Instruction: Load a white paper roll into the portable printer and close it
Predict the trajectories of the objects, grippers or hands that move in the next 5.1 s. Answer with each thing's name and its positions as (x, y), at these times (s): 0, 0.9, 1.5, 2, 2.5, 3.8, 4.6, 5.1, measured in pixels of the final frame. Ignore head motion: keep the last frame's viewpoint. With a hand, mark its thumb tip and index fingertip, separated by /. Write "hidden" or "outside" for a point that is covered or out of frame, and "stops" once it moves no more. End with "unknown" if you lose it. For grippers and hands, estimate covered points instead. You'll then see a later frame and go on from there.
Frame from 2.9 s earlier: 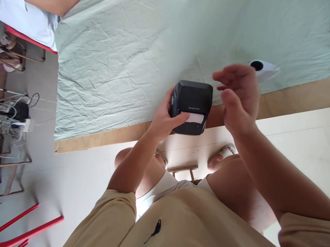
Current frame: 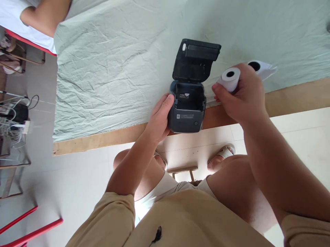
white paper roll with small core: (228, 80) (218, 85) stops
white paper roll with large black core: (253, 69) (251, 75) (198, 93) (190, 103) hidden (190, 100) (278, 64) (259, 70)
left hand: (171, 86)/(181, 95) (172, 88)/(181, 97) (183, 93)/(187, 95) (187, 111)/(180, 84) (188, 116)/(183, 90) (164, 86)/(184, 102) (174, 90)/(182, 100) (172, 91)/(182, 96)
right hand: (208, 86)/(221, 83) (244, 81)/(245, 65) (203, 96)/(194, 95) (206, 105)/(201, 104) (221, 94)/(226, 100) (212, 89)/(232, 93) (283, 54)/(260, 53) (252, 74)/(265, 43)

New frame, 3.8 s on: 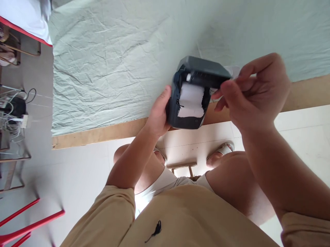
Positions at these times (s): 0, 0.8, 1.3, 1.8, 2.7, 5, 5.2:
white paper roll with small core: (222, 78) (222, 78) (222, 78) (224, 83) (222, 79) hidden (192, 96)
white paper roll with large black core: (192, 94) (292, 53) (269, 60) stops
left hand: (166, 79)/(185, 96) (176, 83)/(184, 94) (174, 84)/(184, 90) (175, 85)/(183, 93) (178, 87)/(184, 94) (167, 83)/(175, 96) (178, 84)/(184, 94)
right hand: (217, 81)/(237, 87) (296, 43)/(269, 43) (259, 67)/(275, 32) (213, 88)/(220, 74) (214, 95)/(226, 65) (195, 107)/(203, 78) (218, 85)/(224, 82)

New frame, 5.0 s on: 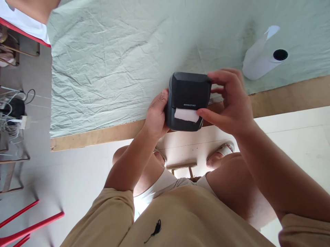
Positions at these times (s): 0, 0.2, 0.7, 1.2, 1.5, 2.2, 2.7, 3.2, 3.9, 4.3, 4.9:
white paper roll with small core: hidden (192, 98) (195, 103) (240, 73) (219, 77) (223, 77) stops
white paper roll with large black core: (266, 64) (266, 64) (266, 64) (266, 64) (266, 64) (263, 67) (260, 66) (286, 49) (189, 97) (192, 100) hidden
left hand: (167, 84)/(174, 98) (178, 86)/(184, 95) (191, 91)/(188, 103) (180, 87)/(183, 92) (180, 87)/(184, 93) (180, 87)/(184, 92) (179, 90)/(184, 95) (181, 86)/(185, 92) (188, 97)/(183, 88) (191, 107)/(180, 81) (185, 97)/(183, 91)
right hand: (195, 108)/(203, 79) (219, 87)/(224, 84) (197, 107)/(192, 98) (214, 78)/(222, 74) (214, 91)/(221, 68) (245, 83)/(255, 59) (246, 83)/(255, 51) (246, 65)/(291, 22) (190, 108)/(195, 112) (228, 83)/(232, 57) (192, 105)/(215, 114)

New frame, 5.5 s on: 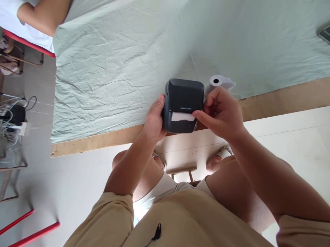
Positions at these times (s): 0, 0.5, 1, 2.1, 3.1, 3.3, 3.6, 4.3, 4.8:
white paper roll with small core: (213, 84) (213, 84) (213, 84) (217, 88) (199, 99) (194, 101) (193, 100) (198, 96) (187, 104)
white paper roll with large black core: hidden (189, 105) (286, 55) (253, 70) stops
left hand: (162, 89)/(174, 99) (180, 98)/(185, 104) (174, 94)/(181, 104) (176, 91)/(183, 100) (181, 97)/(182, 98) (182, 97)/(184, 100) (183, 98)/(186, 101) (180, 101)/(184, 101) (184, 109)/(177, 87)
right hand: (190, 111)/(209, 109) (195, 105)/(190, 97) (287, 55)/(246, 56) (213, 95)/(210, 79) (196, 100)/(190, 98) (194, 101)/(187, 101) (197, 101)/(189, 102) (195, 100)/(196, 101) (193, 109)/(193, 114)

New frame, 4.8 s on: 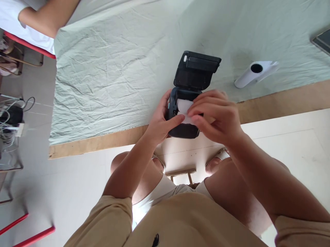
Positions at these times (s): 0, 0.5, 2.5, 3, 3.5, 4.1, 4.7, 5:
white paper roll with small core: (187, 108) hidden (189, 104) (191, 111) (227, 84) (215, 86) stops
left hand: (184, 112)/(177, 90) (186, 120)/(174, 89) (168, 93)/(181, 103) (183, 99)/(183, 109) (172, 96)/(180, 102) (172, 94)/(181, 100) (173, 94)/(180, 102) (172, 98)/(180, 101)
right hand: (193, 112)/(192, 116) (200, 107)/(202, 86) (213, 90)/(210, 90) (193, 113)/(185, 101) (210, 90)/(216, 85) (238, 87)/(252, 61) (234, 89)/(242, 65) (231, 90)/(242, 69)

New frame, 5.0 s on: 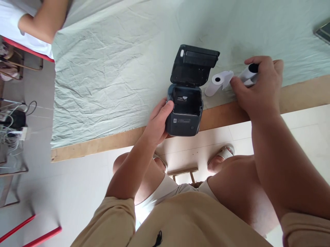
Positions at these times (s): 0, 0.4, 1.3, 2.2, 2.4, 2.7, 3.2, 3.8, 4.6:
white paper roll with large black core: (247, 73) (241, 70) (184, 107) hidden hidden hidden hidden (188, 108) hidden
left hand: (171, 97)/(179, 100) (176, 98)/(180, 102) (178, 101)/(178, 94) (179, 111)/(175, 94) (179, 104)/(179, 100) (177, 103)/(177, 96) (160, 93)/(170, 104) (176, 98)/(180, 108) (168, 93)/(180, 103)
right hand: (231, 87)/(242, 64) (220, 93)/(237, 67) (184, 113)/(184, 116) (189, 108)/(211, 108) (184, 115)/(211, 106) (186, 113)/(210, 105) (185, 117)/(209, 106) (195, 107)/(192, 104) unknown

